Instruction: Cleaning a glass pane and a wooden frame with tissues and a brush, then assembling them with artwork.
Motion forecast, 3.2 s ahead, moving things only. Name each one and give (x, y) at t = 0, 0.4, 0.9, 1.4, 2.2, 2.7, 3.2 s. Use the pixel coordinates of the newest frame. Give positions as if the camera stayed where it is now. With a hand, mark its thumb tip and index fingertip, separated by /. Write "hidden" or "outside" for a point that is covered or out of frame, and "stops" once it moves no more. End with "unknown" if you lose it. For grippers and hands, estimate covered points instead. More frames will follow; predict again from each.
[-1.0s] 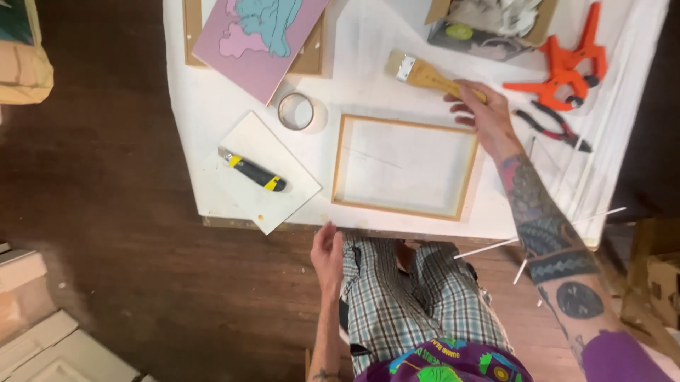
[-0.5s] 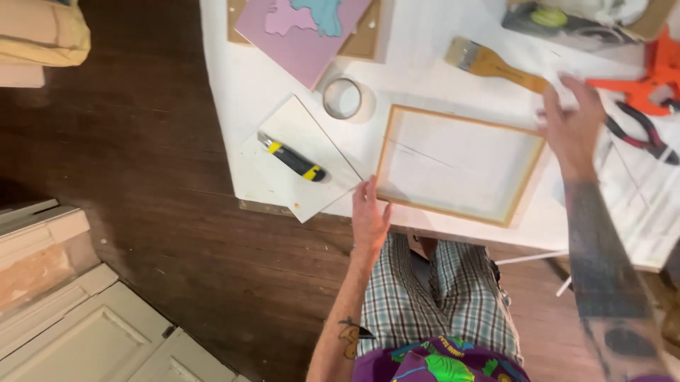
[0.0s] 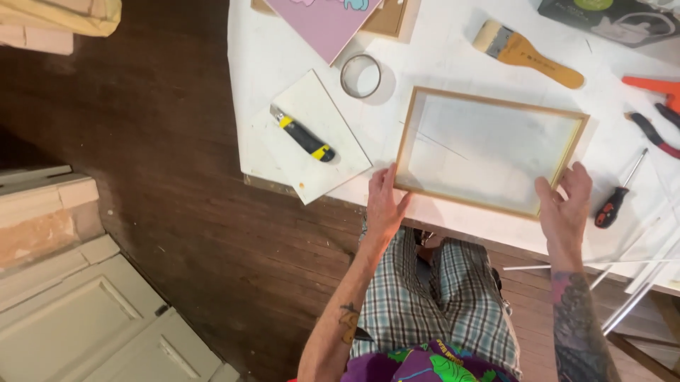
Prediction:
black and yellow utility knife: (303, 135) (303, 135) (303, 135) (300, 133) outside outside outside
pink and teal artwork: (324, 17) (324, 17) (324, 17) (324, 17) (324, 17) outside outside
left hand: (412, 191)/(394, 165) (404, 198)/(387, 172) (306, 137)/(295, 142) (302, 130)/(292, 139) (289, 37)/(285, 38) (290, 22)/(293, 25) (289, 34)/(292, 31)
right hand: (539, 182)/(575, 166) (545, 175)/(591, 163) (541, 162)/(544, 146) (320, 144)/(308, 124) outside outside outside

